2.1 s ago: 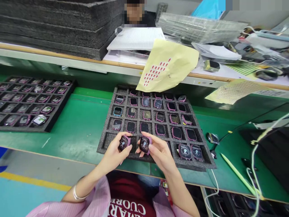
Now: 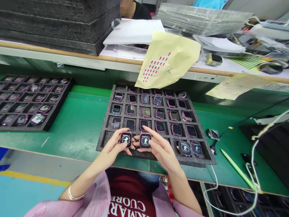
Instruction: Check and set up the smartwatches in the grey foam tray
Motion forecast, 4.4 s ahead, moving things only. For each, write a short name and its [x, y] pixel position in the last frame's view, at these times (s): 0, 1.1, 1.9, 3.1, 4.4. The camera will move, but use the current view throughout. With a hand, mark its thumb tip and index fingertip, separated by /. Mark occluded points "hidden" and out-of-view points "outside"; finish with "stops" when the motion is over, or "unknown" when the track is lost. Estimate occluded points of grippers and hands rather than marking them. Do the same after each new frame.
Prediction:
purple smartwatch: [126, 139] [118, 138] [124, 144] [122, 141] [127, 143]
purple smartwatch: [145, 140] [141, 141] [132, 142] stops
purple smartwatch: hidden hidden [145, 144] [154, 142] [151, 146]
left hand: [127, 142]/[129, 129] [119, 139]/[122, 127] [129, 146]/[130, 136] [131, 143]/[128, 130] [135, 148]/[136, 135]
right hand: [150, 140]/[144, 125] [135, 149]/[138, 127] [142, 144]/[144, 135] [157, 145]/[154, 131] [151, 150]/[150, 138]

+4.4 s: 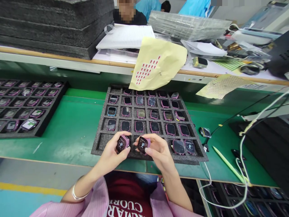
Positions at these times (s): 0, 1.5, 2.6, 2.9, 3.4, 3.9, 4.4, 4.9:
purple smartwatch: [144, 145] [144, 145] [136, 145] [139, 143] stops
purple smartwatch: [159, 144] [159, 144] [159, 144] [158, 144] [165, 141] [152, 145] [151, 147] [153, 148]
left hand: [129, 148]/[130, 135] [125, 144]/[128, 132] [126, 143]/[128, 135] [124, 143]/[126, 135] [127, 144]/[128, 130] [130, 145]/[128, 132] [132, 149]/[131, 135] [128, 148]/[127, 134]
right hand: [144, 149]/[144, 137] [145, 144]/[141, 129] [136, 150]/[131, 134] [156, 142]/[156, 140] [160, 141]/[160, 134] [156, 146]/[149, 133] [155, 152]/[148, 138] [155, 152]/[153, 140]

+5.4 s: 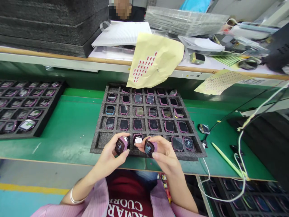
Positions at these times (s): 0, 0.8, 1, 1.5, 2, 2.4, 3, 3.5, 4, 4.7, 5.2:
purple smartwatch: [121, 146] [119, 150] [120, 143] [125, 141] [126, 143] [126, 144] [122, 143] [123, 143] [126, 145] [123, 143] [124, 144]
purple smartwatch: [150, 148] [152, 151] [148, 147] [148, 141] [148, 143] [148, 143] [155, 141] stops
purple smartwatch: [177, 143] [177, 143] [177, 143] [177, 143] [177, 143] [177, 143] [174, 141] [178, 146] [172, 141] [154, 144] [150, 147]
left hand: [128, 149]/[128, 135] [127, 152]/[127, 141] [128, 148]/[126, 133] [124, 142]/[128, 130] [126, 143]/[130, 132] [129, 143]/[131, 134] [125, 142]/[127, 132] [126, 143]/[127, 132] [130, 144]/[131, 134] [131, 147]/[130, 132] [132, 149]/[131, 133]
right hand: [153, 154]/[151, 140] [155, 157]/[153, 144] [151, 152]/[148, 139] [153, 140]/[147, 128] [149, 141]/[146, 130] [146, 152]/[148, 129] [166, 141]/[164, 134] [170, 142]/[171, 138] [173, 135]/[167, 128] [158, 141]/[153, 126] [153, 148]/[147, 136]

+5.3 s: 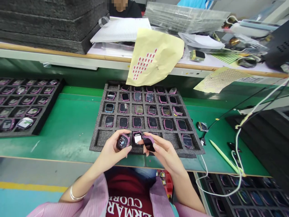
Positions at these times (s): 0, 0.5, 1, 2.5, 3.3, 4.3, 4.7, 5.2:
purple smartwatch: [149, 143] [150, 147] [154, 148] [148, 143] [146, 142] [175, 142] stops
right hand: [152, 144]/[145, 133] [153, 150]/[148, 138] [157, 154]/[152, 140] [154, 142]/[145, 130] [144, 153]/[143, 131] [172, 145]/[169, 131] [187, 140]/[187, 136] [188, 138]/[186, 131]

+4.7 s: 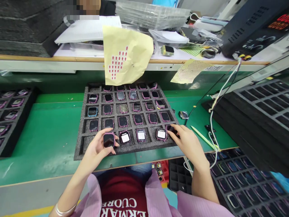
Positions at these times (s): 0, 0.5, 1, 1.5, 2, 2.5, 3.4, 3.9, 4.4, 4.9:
purple smartwatch: [109, 140] [108, 142] [108, 144] [110, 146] [105, 143] [106, 144] [103, 146] [109, 143] stops
purple smartwatch: [173, 130] [168, 131] [131, 138] [128, 143] [130, 144] [130, 144] [130, 144] [130, 140] [131, 142] [137, 143]
left hand: [114, 144]/[112, 128] [116, 143]/[114, 133] [116, 146]/[115, 133] [117, 148]/[117, 135] [111, 145]/[111, 135] [113, 146]/[112, 134] [112, 145]/[110, 135] [110, 146]/[112, 130] stops
right hand: [170, 129]/[170, 125] [167, 127]/[165, 121] [137, 136]/[129, 126] [135, 145]/[128, 133] [135, 146]/[130, 133] [134, 147]/[130, 133] [135, 149]/[131, 135] [136, 136]/[129, 125] [133, 141]/[129, 126] [135, 154]/[133, 127]

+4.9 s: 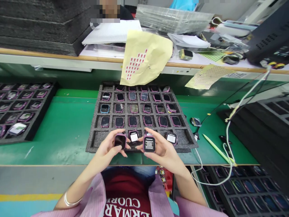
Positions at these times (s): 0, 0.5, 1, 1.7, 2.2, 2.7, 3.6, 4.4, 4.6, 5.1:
purple smartwatch: [120, 142] [109, 133] [83, 127] [104, 130] [122, 140] [121, 143] [119, 145] [118, 142] [117, 146] [119, 140]
purple smartwatch: [149, 144] [186, 139] [184, 148] stops
purple smartwatch: [176, 121] [176, 121] [176, 121] [177, 129] [145, 137] [141, 143] [143, 146] [142, 145] [146, 149] [142, 141]
grey foam tray of watches: [141, 115] [141, 115] [141, 117] [139, 121] stops
left hand: [122, 145]/[124, 130] [113, 135]/[111, 122] [89, 127]/[85, 122] [113, 131]/[109, 119] [127, 144]/[128, 131] [128, 147]/[129, 133] [125, 148]/[127, 136] [124, 146]/[125, 133] [124, 150]/[125, 137] [119, 140]/[122, 127]
right hand: [146, 156]/[145, 129] [186, 146]/[183, 132] [189, 133]/[182, 126] [174, 128]/[175, 125] [151, 135]/[143, 123] [146, 144]/[138, 131] [147, 149]/[140, 133] [145, 147]/[139, 132] [149, 153]/[142, 137] [147, 141]/[141, 127]

